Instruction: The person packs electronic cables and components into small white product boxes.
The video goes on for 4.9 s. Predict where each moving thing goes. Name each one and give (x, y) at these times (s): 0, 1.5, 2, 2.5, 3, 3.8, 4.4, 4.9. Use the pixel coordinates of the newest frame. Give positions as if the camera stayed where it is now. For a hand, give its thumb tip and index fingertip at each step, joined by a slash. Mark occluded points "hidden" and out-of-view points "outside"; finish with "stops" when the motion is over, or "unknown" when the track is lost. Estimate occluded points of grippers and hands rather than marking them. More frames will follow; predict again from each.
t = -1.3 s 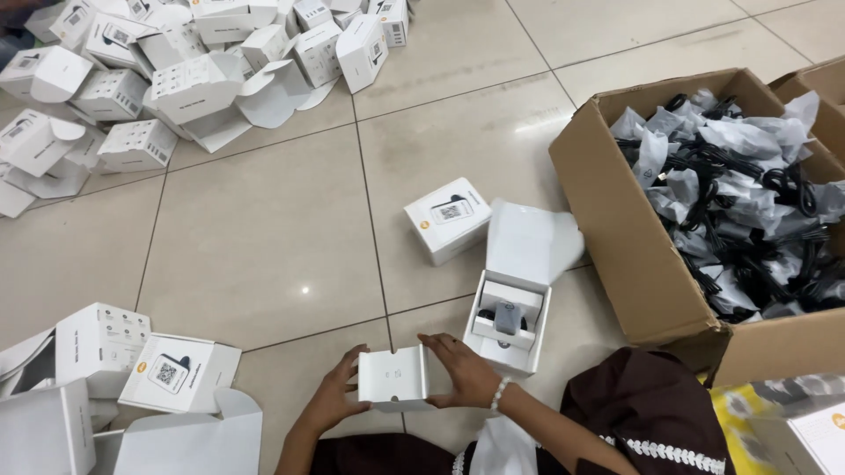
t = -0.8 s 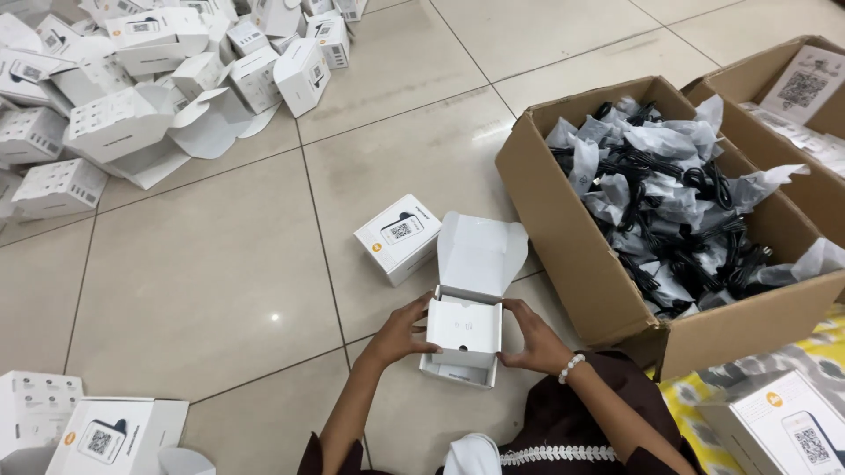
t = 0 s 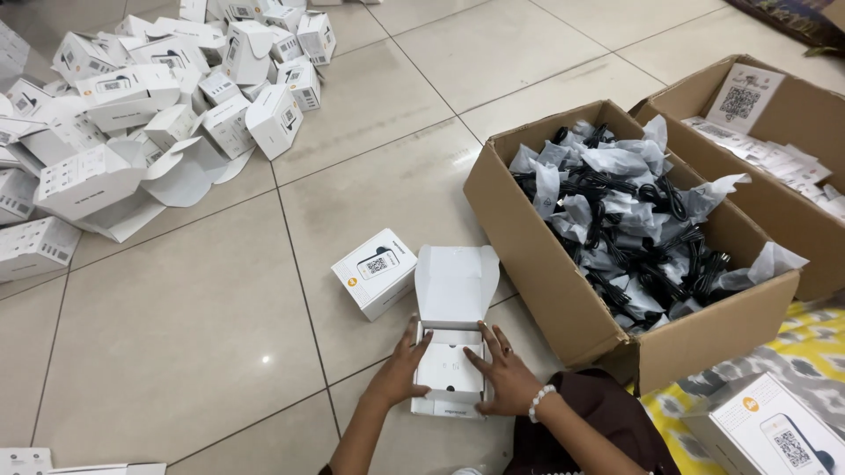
white cardboard insert: (449, 368) (440, 393) (431, 385) hidden hidden hidden hidden hidden
white product box: (450, 356) (441, 403) (430, 379) (434, 397) (448, 417) (430, 383) (450, 431) (448, 430)
left hand: (429, 397)/(429, 333) (419, 367)/(375, 357) (397, 352)/(378, 329) (420, 409)/(406, 391) outside/(365, 425) (430, 463)/(409, 400) (413, 426)/(405, 396) (416, 434)/(407, 400)
right hand: (478, 406)/(469, 341) (474, 415)/(470, 353) (454, 321)/(455, 282) (451, 396)/(454, 346) (512, 431)/(508, 379) (480, 436)/(461, 392) (487, 409)/(472, 379) (481, 411)/(469, 372)

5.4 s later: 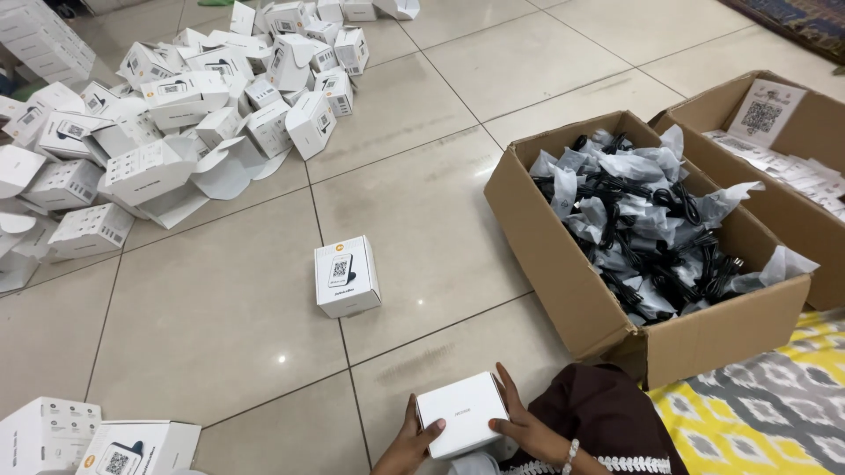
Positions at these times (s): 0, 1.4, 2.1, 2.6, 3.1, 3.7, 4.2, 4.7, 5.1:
white product box: (462, 414) (784, 467) (740, 415) stops
white product box: (346, 276) (346, 276) (339, 272) (369, 304) (411, 358) (423, 362) (410, 360) (404, 354) (419, 358)
left hand: (444, 410)/(411, 395) outside/(741, 473) (362, 269)/(312, 258) (393, 324)/(343, 307) (418, 392)/(403, 389) (427, 394)/(388, 382) (390, 380)/(385, 375) (396, 384)/(388, 377) (407, 388)/(401, 376)
right hand: (486, 415)/(491, 368) outside/(844, 451) unknown

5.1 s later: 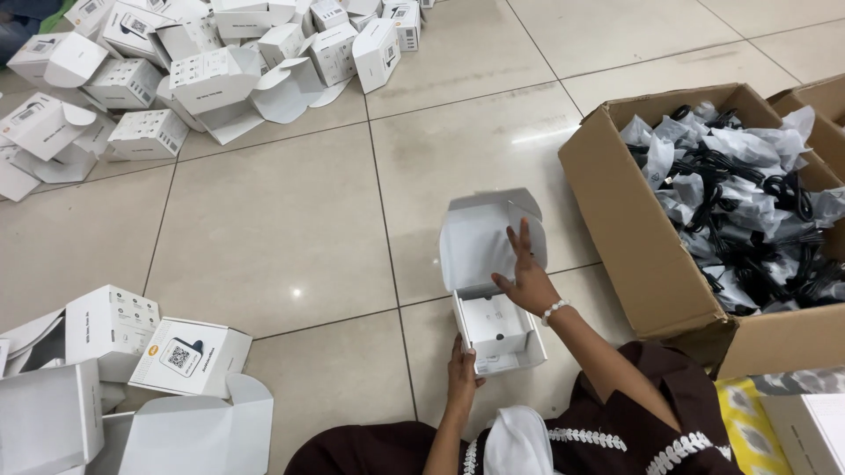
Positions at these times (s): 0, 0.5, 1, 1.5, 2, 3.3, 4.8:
white product box: (496, 321) (507, 322) (514, 318) (511, 318) (512, 322) (515, 323) (513, 313)
white cardboard insert: (491, 321) (500, 319) (409, 342) (402, 372) stops
left hand: (472, 347)/(460, 334) (480, 353)/(471, 341) (484, 353)/(476, 339) (493, 355)/(481, 343) (490, 358)/(479, 345) (493, 358)/(481, 343) (610, 327)/(609, 301)
right hand: (494, 281)/(524, 225) (525, 343)/(502, 291) (430, 368)/(412, 316) (523, 335)/(513, 327) (513, 338)/(496, 285) (506, 300)/(495, 288) (650, 305)/(652, 295)

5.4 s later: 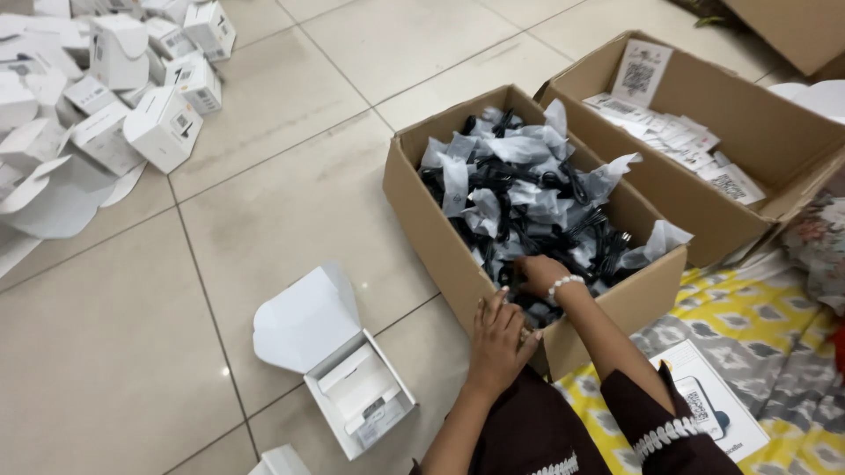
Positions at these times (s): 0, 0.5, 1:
coiled black cable: (518, 281) (466, 291) (364, 392)
left hand: (539, 333)/(522, 317) (450, 350)/(440, 321) (353, 399)/(352, 392)
right hand: (519, 288)/(519, 267) (466, 314)/(474, 288) (377, 389)/(375, 389)

